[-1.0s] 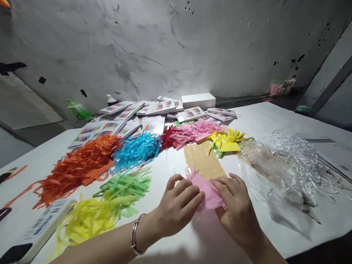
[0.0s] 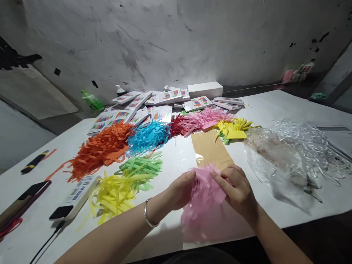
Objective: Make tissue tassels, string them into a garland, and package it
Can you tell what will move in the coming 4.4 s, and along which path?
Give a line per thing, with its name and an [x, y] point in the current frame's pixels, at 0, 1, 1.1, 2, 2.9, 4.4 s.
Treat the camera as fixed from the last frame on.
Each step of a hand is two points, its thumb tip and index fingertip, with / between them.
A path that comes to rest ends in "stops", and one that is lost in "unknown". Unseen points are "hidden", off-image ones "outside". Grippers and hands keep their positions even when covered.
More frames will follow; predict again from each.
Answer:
pink fringed tissue tassel: [205, 192] [185, 203] [184, 206] [187, 202] [190, 203] [195, 194]
left hand: [198, 173]/[213, 186] [181, 224]/[188, 212] [176, 222]/[184, 217] [172, 218]/[179, 219] [183, 222]/[193, 212] [192, 212]/[195, 212]
right hand: [223, 177]/[210, 171] [195, 219]/[185, 213] [198, 224]/[186, 217] [205, 211]/[199, 206] [205, 191]/[197, 186] [206, 209]/[199, 204]

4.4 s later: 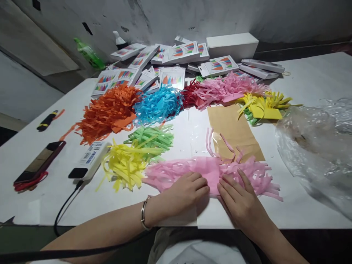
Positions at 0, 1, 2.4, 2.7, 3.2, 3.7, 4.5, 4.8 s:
pink fringed tissue tassel: [211, 176] [210, 176] [207, 174] [207, 171] [207, 169] [209, 169] [210, 173] [207, 176]
left hand: [207, 193]/[210, 193] [203, 192]/[205, 192] [196, 181]/[200, 182] [192, 169]/[196, 172] [198, 165]/[192, 173] [196, 166]/[192, 174] [204, 172]/[206, 175] [197, 179]/[203, 178]
right hand: [224, 194]/[215, 187] [221, 190]/[215, 190] [223, 186]/[212, 178] [220, 173]/[215, 174] [216, 166]/[218, 174] [224, 161]/[222, 161] [219, 179]/[213, 181] [222, 187]/[216, 180]

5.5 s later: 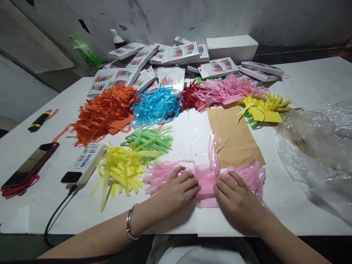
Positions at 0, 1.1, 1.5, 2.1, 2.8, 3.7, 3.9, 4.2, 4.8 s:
pink fringed tissue tassel: [207, 184] [205, 181] [208, 183] [204, 181] [211, 185] [209, 187] [211, 188] [214, 188] [214, 185]
left hand: [197, 191]/[201, 190] [199, 181]/[201, 184] [198, 185]/[197, 187] [199, 178]/[195, 180] [200, 181]/[197, 185] [204, 184]/[203, 188] [203, 187]/[203, 191] [202, 182]/[200, 185] [210, 187]/[208, 190]
right hand: [223, 194]/[216, 194] [214, 189]/[210, 191] [225, 191]/[218, 193] [211, 186]/[209, 184] [227, 187]/[223, 192] [221, 192]/[217, 198] [229, 194]/[221, 194] [229, 188]/[225, 191] [224, 189]/[218, 194]

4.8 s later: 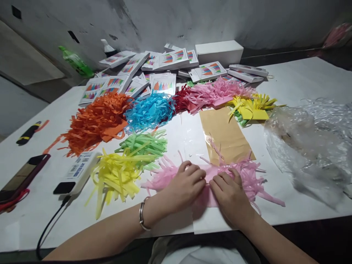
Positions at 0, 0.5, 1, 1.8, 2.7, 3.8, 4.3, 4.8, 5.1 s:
pink fringed tissue tassel: [208, 183] [291, 148] [289, 162] [277, 149] [271, 160] [226, 182] [200, 194] [202, 194] [204, 194]
pink fringed tissue tassel: [207, 198] [215, 184] [214, 180] stops
left hand: [204, 185]/[203, 188] [207, 195]/[218, 190] [306, 164]/[290, 171] [291, 147]/[283, 151] [285, 143]/[289, 147] [226, 179]/[223, 180] [194, 194]/[197, 196] [200, 193]/[197, 197] [205, 196]/[202, 198]
right hand: [217, 186]/[212, 191] [316, 148]/[314, 147] [311, 167]/[297, 158] [292, 149]/[289, 143] [294, 159]/[280, 160] [231, 186]/[229, 196] [201, 199]/[204, 213] [205, 201]/[199, 196] [209, 197]/[200, 197]

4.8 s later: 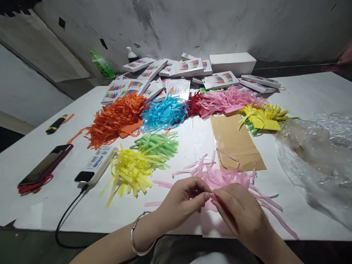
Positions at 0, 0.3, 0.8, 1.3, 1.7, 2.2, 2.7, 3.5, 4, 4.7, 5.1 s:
pink fringed tissue tassel: [215, 196] [217, 196] [217, 196] [213, 198] [211, 195] [147, 152] [155, 151] stops
pink fringed tissue tassel: [220, 183] [220, 183] [220, 183] [220, 183] [220, 183] [216, 193] [215, 189] [213, 184] [213, 186] [213, 187] [215, 194]
left hand: [214, 194]/[210, 198] [219, 197]/[214, 200] [217, 198]/[213, 193] [210, 194]/[207, 202] [194, 187]/[195, 191] [170, 185]/[173, 173] [200, 181]/[198, 178] [206, 166]/[209, 167] [201, 182]/[206, 172] [191, 191]/[196, 169] [205, 200]/[215, 202]
right hand: [218, 202]/[213, 197] [222, 199]/[213, 198] [221, 198]/[215, 201] [217, 200]/[207, 200] [217, 204]/[214, 191] [217, 210]/[212, 199] [231, 205]/[232, 193] [227, 208]/[228, 198] [228, 207]/[229, 199] [238, 201]/[223, 193] [235, 208]/[222, 204]

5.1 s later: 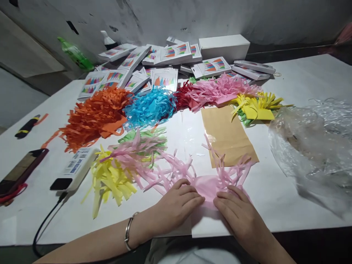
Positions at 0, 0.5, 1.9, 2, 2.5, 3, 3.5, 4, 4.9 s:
pink fringed tissue tassel: [208, 189] [207, 185] [211, 183] [211, 182] [208, 189] [209, 187] [208, 186] [209, 189] [205, 189]
left hand: [194, 200]/[205, 202] [195, 183]/[195, 183] [204, 172]/[198, 176] [204, 171]/[198, 175] [199, 192]/[202, 196] [199, 182]/[194, 188] [202, 189]/[201, 182] [198, 186]/[197, 190] [201, 187]/[200, 191]
right hand: [225, 207]/[212, 203] [216, 181]/[218, 193] [224, 187]/[216, 183] [221, 194]/[212, 189] [221, 196]/[215, 198] [221, 183]/[221, 189] [219, 190]/[212, 195] [226, 189]/[221, 193] [212, 189]/[210, 196]

